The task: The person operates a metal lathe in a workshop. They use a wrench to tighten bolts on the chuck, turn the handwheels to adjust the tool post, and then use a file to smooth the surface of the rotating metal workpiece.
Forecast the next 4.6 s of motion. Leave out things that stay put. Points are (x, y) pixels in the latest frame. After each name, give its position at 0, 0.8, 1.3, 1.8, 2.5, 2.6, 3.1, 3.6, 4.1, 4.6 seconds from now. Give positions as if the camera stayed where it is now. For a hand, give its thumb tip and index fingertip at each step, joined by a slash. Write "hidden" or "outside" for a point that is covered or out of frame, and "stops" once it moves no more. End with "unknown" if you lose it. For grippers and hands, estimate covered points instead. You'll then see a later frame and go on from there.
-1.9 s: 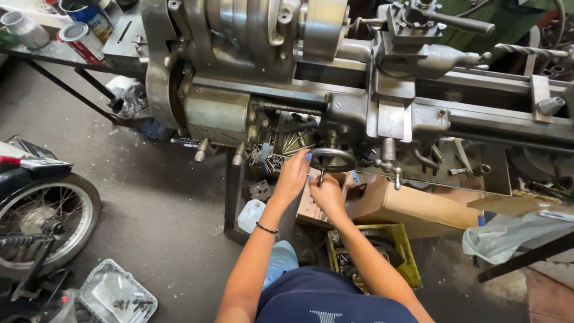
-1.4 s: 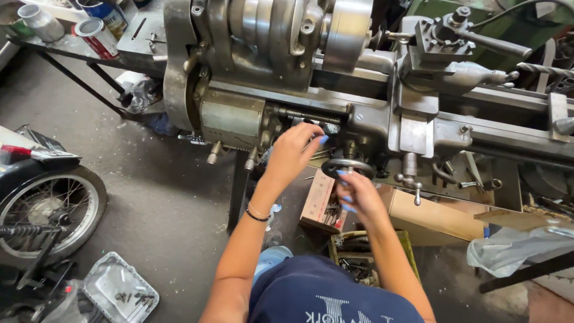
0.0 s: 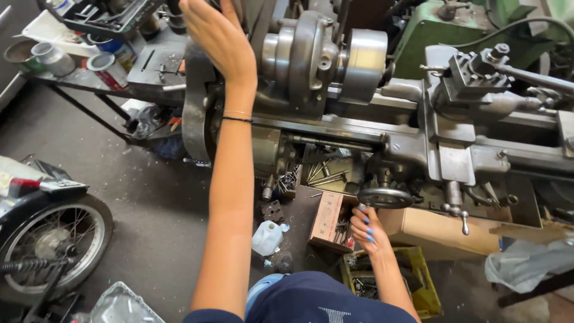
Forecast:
metal carriage handwheel: (386, 197) (389, 200) (397, 199) (391, 200) stops
small dark piece of sandpaper: hidden hidden hidden (351, 171) (332, 187) (330, 183) (307, 142) (302, 170) (315, 175) (320, 175)
left hand: outside (343, 168)/(340, 152) (364, 180)/(365, 180) (343, 174)/(352, 171) (326, 185)/(326, 185) (324, 180)/(323, 179) (309, 153)/(310, 131) (299, 161)/(294, 147) (309, 168)/(305, 155) (315, 166)/(312, 157)
right hand: (359, 207)/(366, 219) (407, 210)/(414, 226) (383, 210)/(378, 224) (364, 219)/(362, 216) (403, 97)/(414, 64) (401, 105)/(415, 78) (315, 160)/(307, 148) (405, 91)/(415, 71) (412, 94)/(420, 72) (426, 88)/(418, 67)

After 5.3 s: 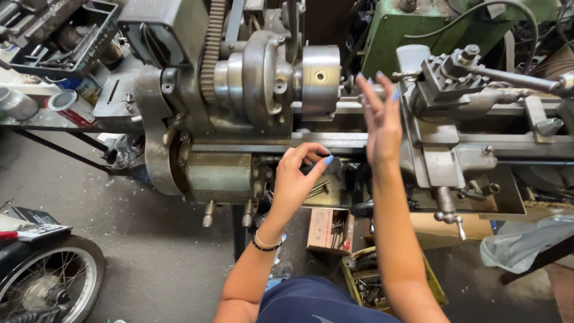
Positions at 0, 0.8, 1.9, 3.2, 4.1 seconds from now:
small dark piece of sandpaper: (316, 165) (344, 135) (294, 112) (358, 66) (353, 76)
left hand: (329, 161)/(326, 154) (334, 132)/(330, 128) (132, 26)/(154, 62) (233, 1)/(269, 19) (255, 10)/(277, 34)
right hand: (394, 96)/(378, 78) (370, 135)/(375, 110) (297, 120)/(309, 118) (367, 69)/(363, 59) (361, 81)/(355, 69)

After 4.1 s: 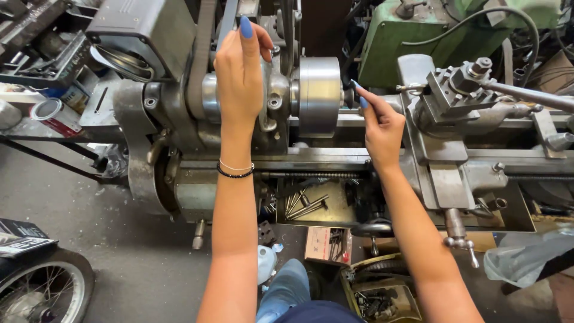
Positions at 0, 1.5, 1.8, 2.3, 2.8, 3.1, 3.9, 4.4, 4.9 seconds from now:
left hand: (244, 29)/(271, 52) (306, 78)/(320, 55) (306, 79)/(319, 58) (305, 78)/(317, 60) stops

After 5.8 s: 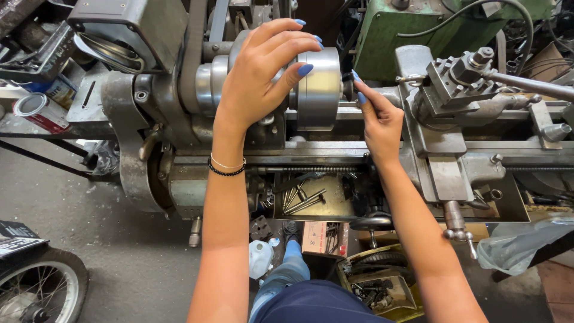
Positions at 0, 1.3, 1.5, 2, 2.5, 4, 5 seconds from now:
small dark piece of sandpaper: (352, 83) (352, 82) (352, 82) (352, 82) (351, 81) (352, 82) (380, 84)
right hand: (359, 96)/(356, 82) (359, 95)/(356, 81) (359, 95)/(356, 81) (360, 95)/(356, 82) (359, 96)/(356, 82) (359, 96)/(356, 82) (394, 85)/(395, 94)

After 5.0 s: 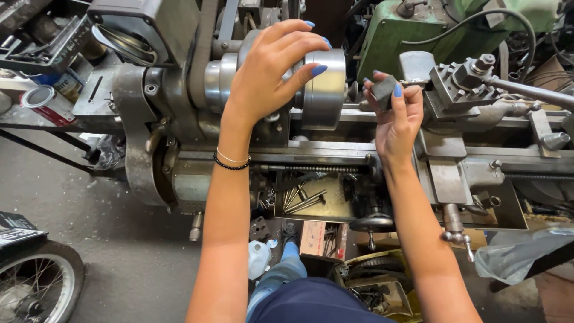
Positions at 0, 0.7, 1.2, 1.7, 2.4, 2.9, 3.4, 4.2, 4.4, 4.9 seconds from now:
small dark piece of sandpaper: (384, 89) (380, 85) (366, 94) stops
right hand: (398, 90)/(399, 98) (384, 89)/(391, 80) (369, 94)/(375, 94) (370, 96)/(377, 93) (368, 95)/(374, 96) stops

